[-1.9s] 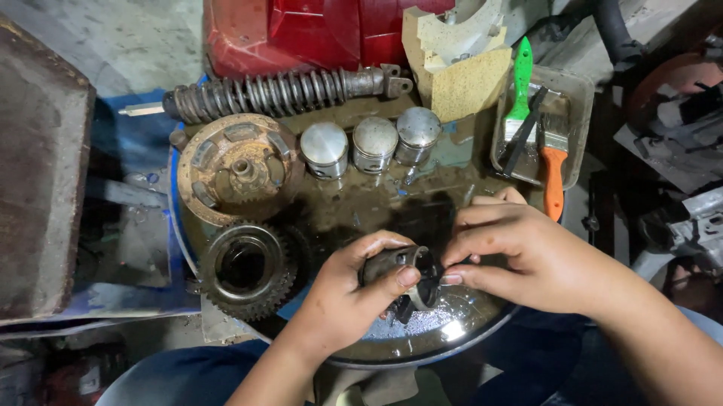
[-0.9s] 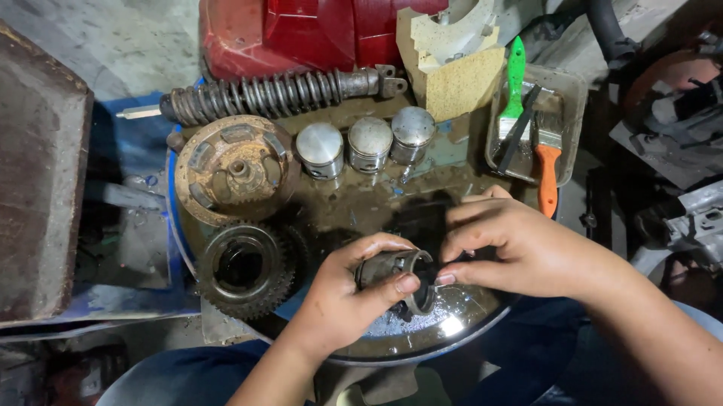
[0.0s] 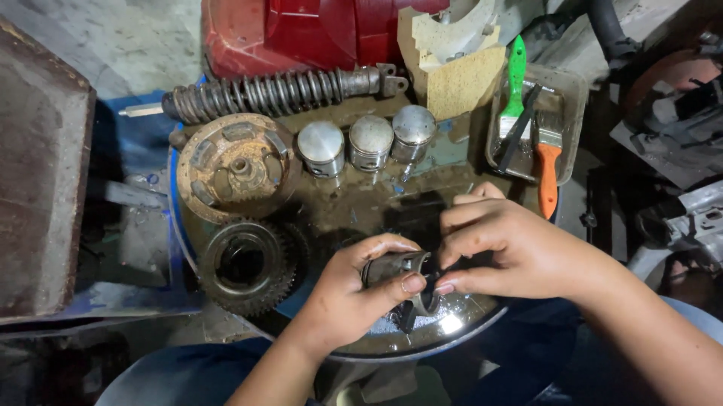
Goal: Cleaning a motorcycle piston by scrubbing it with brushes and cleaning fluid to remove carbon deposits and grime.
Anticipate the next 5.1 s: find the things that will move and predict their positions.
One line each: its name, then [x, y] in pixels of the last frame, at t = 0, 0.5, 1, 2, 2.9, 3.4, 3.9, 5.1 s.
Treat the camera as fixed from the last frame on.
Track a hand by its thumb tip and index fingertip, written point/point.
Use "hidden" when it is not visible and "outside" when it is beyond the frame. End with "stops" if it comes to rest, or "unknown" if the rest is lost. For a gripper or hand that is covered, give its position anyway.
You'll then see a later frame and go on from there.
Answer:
small black scrub brush: [430, 282] [429, 278] [431, 269] [434, 270] [436, 274] [429, 281] [437, 268] [435, 269]
right hand: [439, 294]/[446, 282] [437, 291]/[450, 279] [429, 288]/[444, 267] [422, 286]/[448, 267] [424, 296]/[449, 275] [419, 306]/[440, 281] [430, 290]/[445, 265] [426, 290]/[453, 263]

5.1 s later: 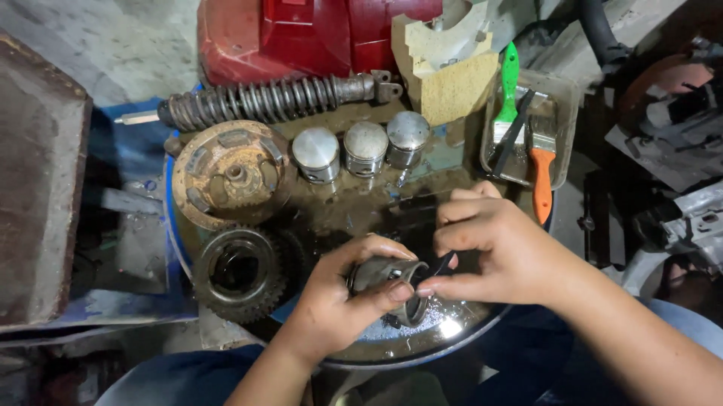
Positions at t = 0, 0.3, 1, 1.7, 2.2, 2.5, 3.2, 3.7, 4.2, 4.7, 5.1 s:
grimy metal piston: [390, 285] [387, 282] [381, 275] [384, 287] [384, 286] [384, 289] [383, 290] [367, 266] [364, 257] [374, 269] [382, 277]
small black scrub brush: [429, 274] [430, 267] [422, 287] [419, 296] [425, 280] [424, 275] [421, 275] [429, 247] [430, 250] [425, 255] [426, 258]
left hand: [412, 287]/[407, 265] [405, 281]/[403, 262] [400, 273]/[393, 255] [400, 273]/[403, 266] [397, 268]/[400, 263] [399, 267]/[406, 270] [398, 268]/[406, 271] [381, 245]/[377, 245] [374, 236]/[374, 238] [381, 240]/[382, 257] [380, 238]/[387, 261]
right hand: [420, 295]/[448, 268] [423, 290]/[444, 259] [410, 315]/[435, 287] [404, 324]/[437, 282] [419, 310]/[446, 274] [412, 299]/[447, 265] [407, 295]/[448, 266] [419, 257]/[461, 251] [421, 260]/[464, 255] [416, 269]/[453, 261] [423, 277]/[444, 254]

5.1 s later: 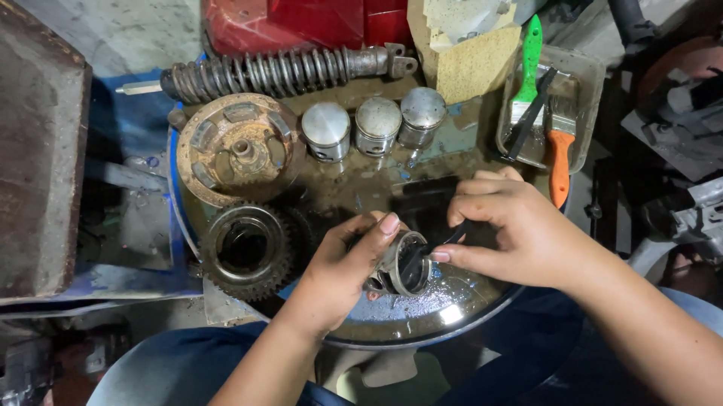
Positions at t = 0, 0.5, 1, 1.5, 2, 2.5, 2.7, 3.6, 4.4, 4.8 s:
grimy metal piston: [393, 259] [390, 258] [392, 261] [391, 264] [391, 266] [393, 269] [394, 269] [394, 278] [406, 277] [399, 274]
small black scrub brush: [438, 241] [431, 242] [429, 257] [428, 258] [431, 254] [437, 248] [439, 245] [438, 258] [448, 282] [445, 255]
left hand: [393, 220]/[398, 244] [392, 219]/[395, 245] [398, 225]/[390, 251] [398, 229]/[392, 252] [400, 229]/[393, 252] [404, 233]/[403, 250] [404, 236]/[405, 250] [404, 245]/[405, 259] [418, 246]/[418, 254] [407, 244]/[408, 256]
right hand: [435, 261]/[457, 238] [434, 257]/[438, 253] [429, 272]/[437, 273] [433, 274]/[440, 269] [436, 275]/[437, 267] [439, 269]/[443, 261] [438, 273]/[437, 262] [443, 281]/[440, 267] [448, 304]/[452, 290] [444, 274]/[449, 264]

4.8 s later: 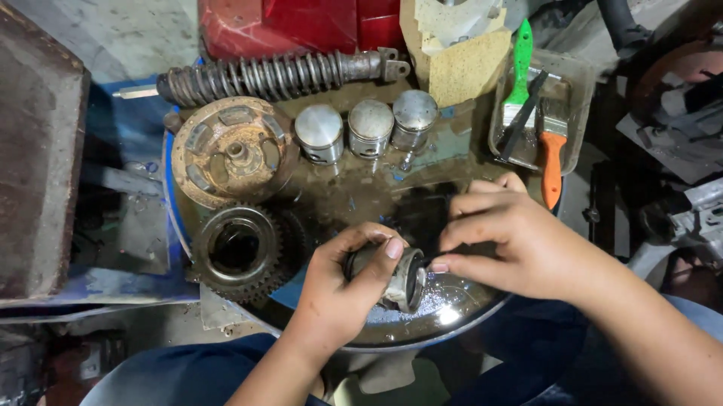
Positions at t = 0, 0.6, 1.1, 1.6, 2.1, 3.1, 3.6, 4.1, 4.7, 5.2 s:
grimy metal piston: [390, 274] [395, 260] [392, 248] [391, 232] [385, 227] [385, 225] [376, 270] [373, 267] [372, 210] [391, 224]
small black scrub brush: [436, 255] [442, 239] [454, 233] [491, 181] [478, 186] [470, 184] [465, 195] [462, 196] [464, 182] [456, 218]
left hand: [398, 243]/[399, 256] [404, 229]/[406, 241] [398, 223]/[403, 226] [366, 218]/[382, 200] [368, 229]/[379, 202] [366, 242]/[371, 201] [358, 222]/[377, 236] [353, 217]/[375, 233] [373, 232]/[356, 188] [403, 248]/[387, 198]
right hand: [435, 274]/[440, 264] [442, 260]/[449, 250] [466, 251]/[471, 235] [503, 195]/[500, 178] [493, 199]/[484, 176] [492, 198]/[480, 176] [488, 208]/[479, 182] [488, 208]/[477, 186] [493, 204]/[478, 175] [465, 232]/[457, 215]

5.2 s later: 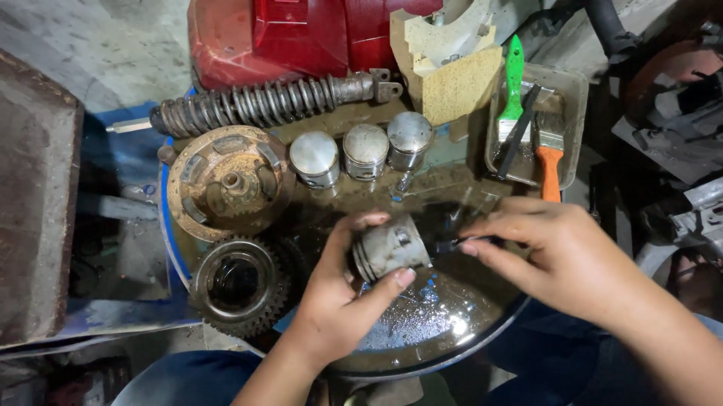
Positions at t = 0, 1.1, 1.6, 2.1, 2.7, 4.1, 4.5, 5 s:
grimy metal piston: [391, 250] [394, 246] [387, 243] [396, 251] [393, 268] [392, 253] [379, 230] [375, 223]
small black scrub brush: [456, 241] [460, 219] [452, 217] [444, 239] [432, 263] [482, 226] [522, 165] [566, 111]
left hand: [405, 275]/[385, 224] [411, 273]/[386, 219] [403, 268]/[377, 217] [408, 272]/[390, 230] [411, 290]/[391, 244] [415, 287]/[394, 217] [402, 260]/[380, 202] [391, 257]/[363, 183]
right hand: [467, 256]/[457, 238] [466, 238]/[473, 215] [457, 233]/[461, 215] [449, 254]/[455, 230] [431, 269]/[434, 254] [488, 241]/[498, 213] [540, 179]/[525, 152] [596, 153]/[575, 139]

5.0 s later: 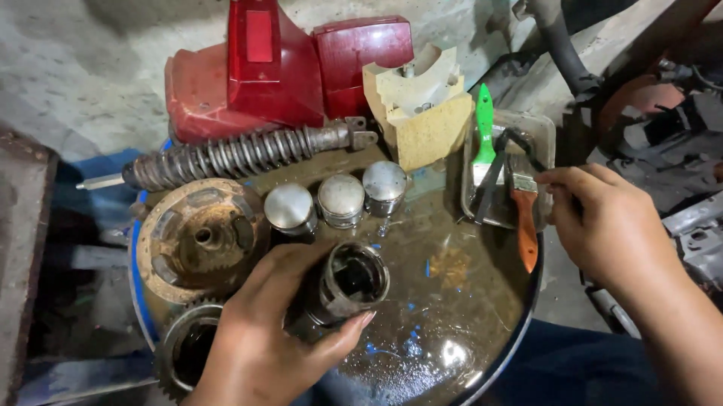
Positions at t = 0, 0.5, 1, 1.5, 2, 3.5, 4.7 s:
grimy metal piston: [346, 284] [350, 308] [349, 307] [351, 313] [350, 310] [381, 312] [380, 303]
small black scrub brush: [529, 158] [493, 177] stops
orange-handled paintbrush: [524, 203] [524, 203] [508, 199] [508, 195] [574, 172] [450, 331] [445, 356]
left hand: [363, 318]/[330, 244] [365, 346]/[343, 268] [362, 344]/[339, 268] [364, 349]/[341, 275] [363, 344]/[339, 273] [402, 350]/[375, 275] [383, 334]/[370, 263]
right hand: [562, 194]/[541, 181] [526, 198]/[506, 174] [512, 244]/[508, 215] [497, 227]/[505, 198] [605, 149]/[591, 163] [491, 374]/[470, 331] [480, 397]/[459, 367]

